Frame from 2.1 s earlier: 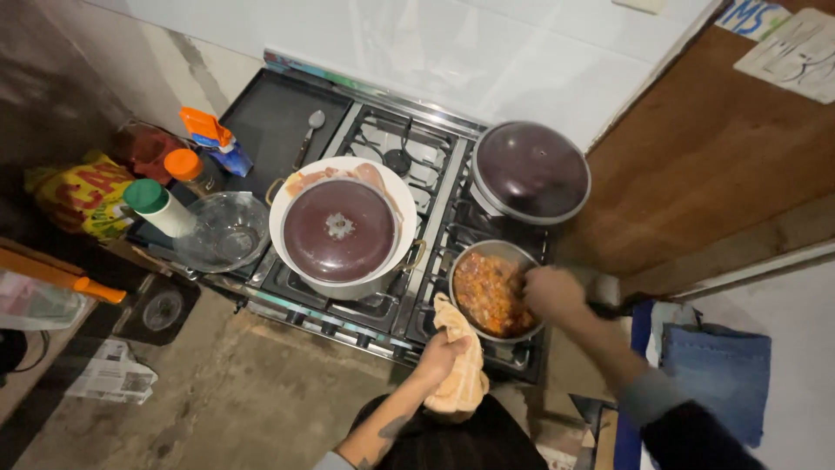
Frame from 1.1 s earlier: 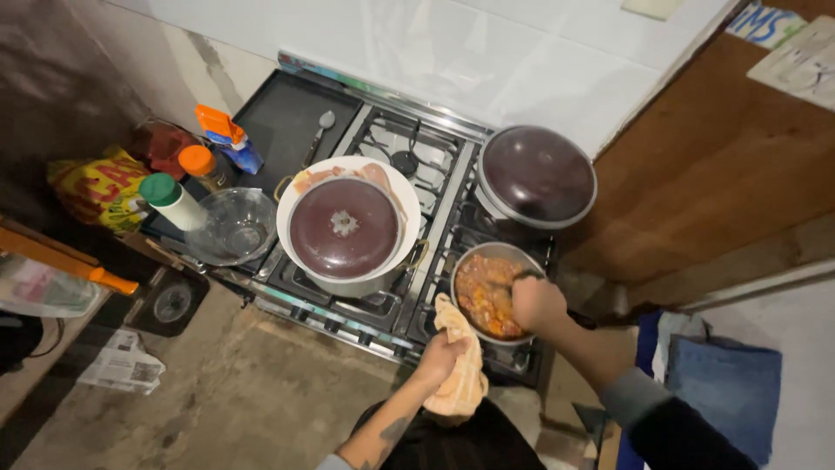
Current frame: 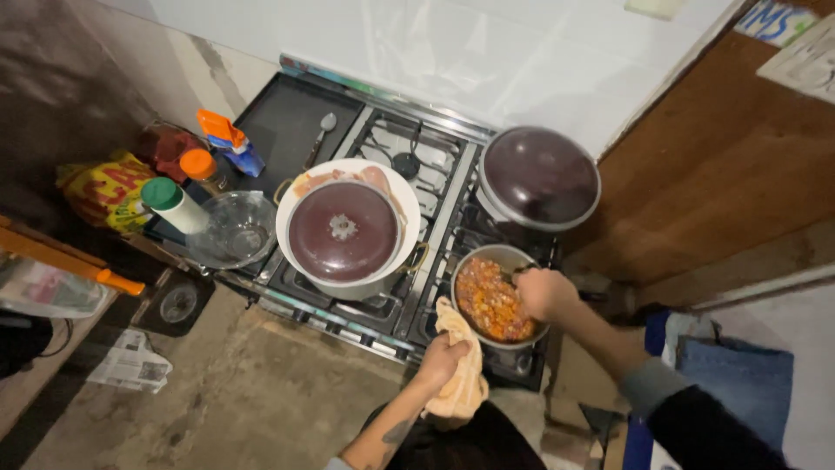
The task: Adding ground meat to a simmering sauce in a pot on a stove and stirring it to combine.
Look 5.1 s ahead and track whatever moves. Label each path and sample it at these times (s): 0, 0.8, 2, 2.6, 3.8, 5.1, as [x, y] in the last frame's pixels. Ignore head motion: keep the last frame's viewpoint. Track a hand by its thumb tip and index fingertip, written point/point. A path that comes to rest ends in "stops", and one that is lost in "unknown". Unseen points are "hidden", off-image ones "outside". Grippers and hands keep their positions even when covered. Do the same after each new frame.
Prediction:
black stirring spoon: [514, 277] [530, 295] [514, 290] [511, 317] [519, 305] [503, 305]
right hand: [528, 294]/[528, 289] [529, 289]/[543, 291] [542, 303]/[544, 299] [533, 321]/[513, 315] [532, 317]/[537, 313] [525, 314]/[528, 311]

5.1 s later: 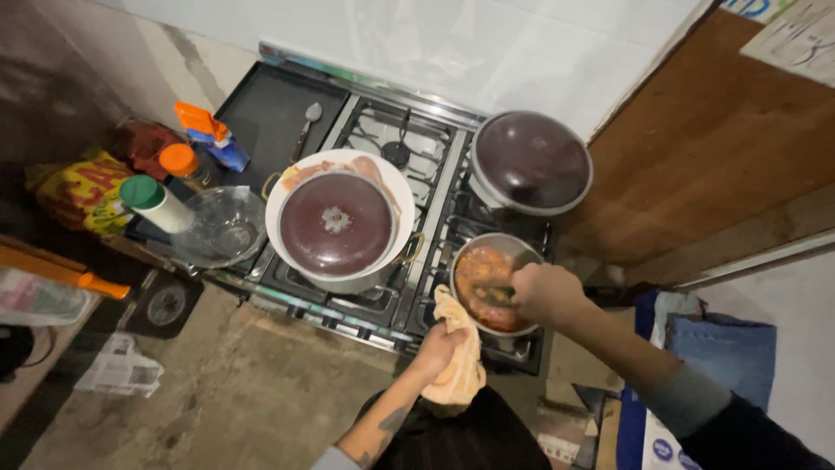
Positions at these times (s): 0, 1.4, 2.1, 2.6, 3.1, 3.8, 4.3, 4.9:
black stirring spoon: [498, 295] [502, 294] [520, 296] [508, 292] [509, 263] [499, 269] [480, 298] [483, 275]
right hand: [521, 303]/[524, 300] [520, 311]/[530, 305] [538, 290]/[541, 290] [533, 299]/[531, 295] [530, 287]/[537, 284] [528, 293]/[528, 287] [489, 305]/[498, 305] [498, 298]/[510, 293]

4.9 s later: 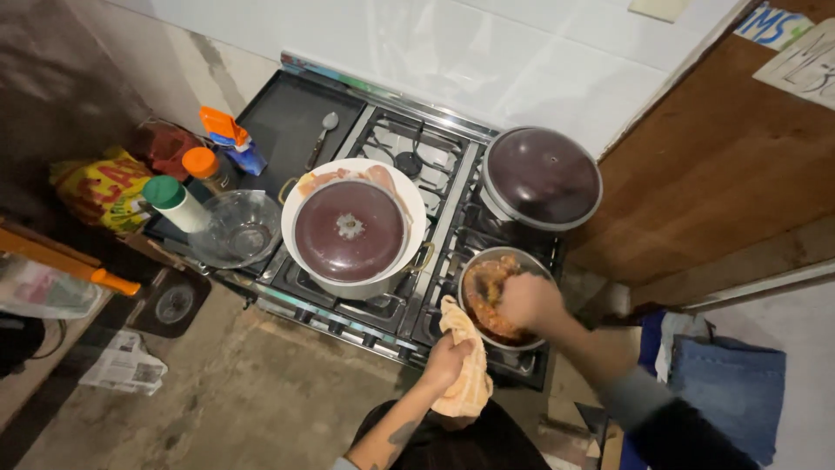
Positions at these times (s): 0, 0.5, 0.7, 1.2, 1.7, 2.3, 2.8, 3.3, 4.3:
black stirring spoon: [491, 289] [499, 317] [505, 308] [500, 289] [501, 287] [518, 281] [523, 319] [475, 256] [523, 305]
right hand: [505, 312]/[517, 308] [505, 326]/[513, 323] [508, 321]/[515, 318] [515, 306]/[519, 305] [512, 296]/[517, 299] [539, 304]/[545, 306] [532, 298]/[537, 299] [482, 284]/[490, 278] [531, 307]/[546, 325]

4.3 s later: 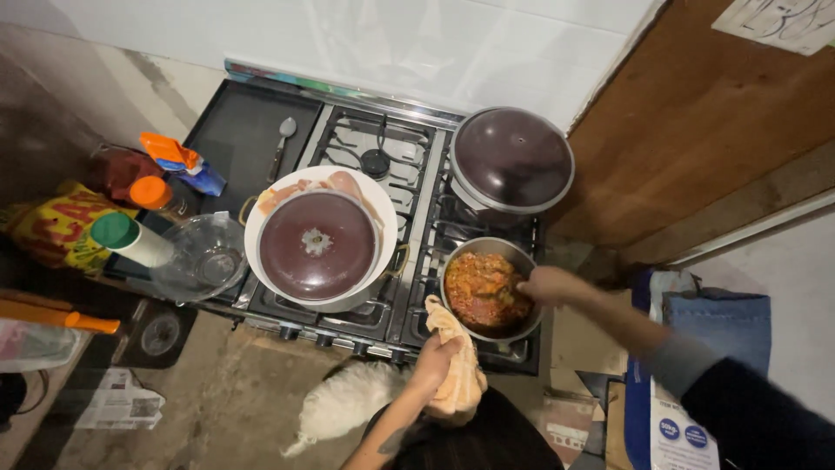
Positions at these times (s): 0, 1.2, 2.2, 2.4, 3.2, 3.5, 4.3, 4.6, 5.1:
black stirring spoon: [509, 290] [497, 320] [472, 304] [489, 272] [496, 314] [502, 308] [502, 278] [484, 285] [478, 306]
right hand: [517, 291]/[534, 306] [508, 333]/[511, 327] [481, 306]/[493, 305] [494, 293]/[505, 288] [503, 314]/[513, 311] [513, 298]/[519, 298] [510, 294]/[519, 291] [499, 295]/[506, 296] [495, 310]/[510, 310]

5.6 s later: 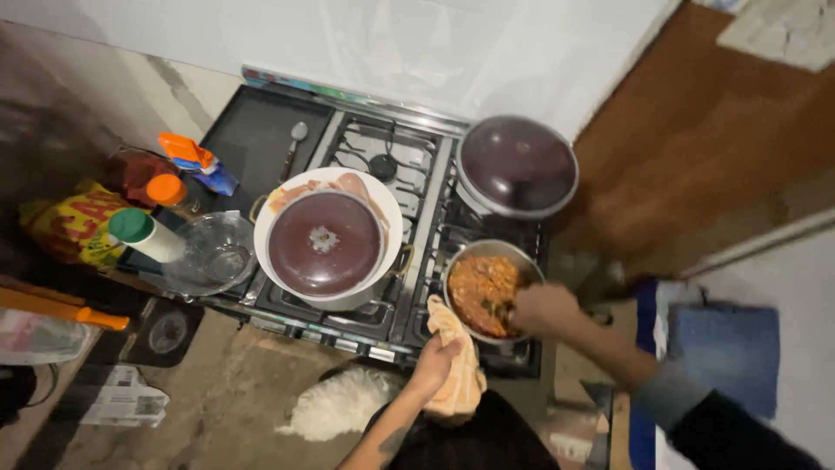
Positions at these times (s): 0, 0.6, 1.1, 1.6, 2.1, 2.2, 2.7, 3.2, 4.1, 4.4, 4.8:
black stirring spoon: [504, 312] [504, 318] [504, 300] [500, 312] [494, 285] [499, 275] [511, 293] [506, 272] [496, 304] [465, 304] [467, 298]
right hand: [508, 322]/[520, 316] [517, 324]/[527, 321] [511, 313]/[524, 309] [508, 318]/[521, 319] [516, 294]/[526, 295] [512, 285]/[525, 284] [519, 285]/[530, 286] [516, 287]/[530, 288] [493, 304]/[506, 303] [487, 308]/[498, 310] [481, 298]/[499, 304]

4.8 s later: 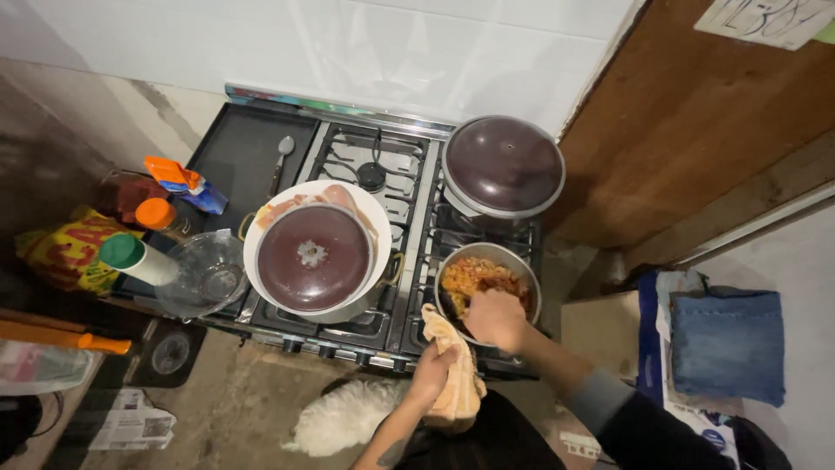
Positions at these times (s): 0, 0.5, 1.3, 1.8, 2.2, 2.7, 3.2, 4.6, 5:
black stirring spoon: [461, 305] [482, 301] [473, 308] [494, 306] [503, 287] [497, 299] [510, 292] [496, 292] [495, 294]
pale orange kitchen towel: [455, 367] [455, 364] [454, 367] [456, 371] [456, 368] [458, 369] [469, 377] [458, 371] [457, 371]
right hand: [475, 305]/[493, 309] [494, 306]/[510, 306] [493, 319]/[504, 314] [509, 308]/[516, 307] [510, 308]/[516, 312] [509, 305]/[515, 307] [507, 284]/[515, 268] [516, 301]/[516, 305] [511, 306]/[515, 305]

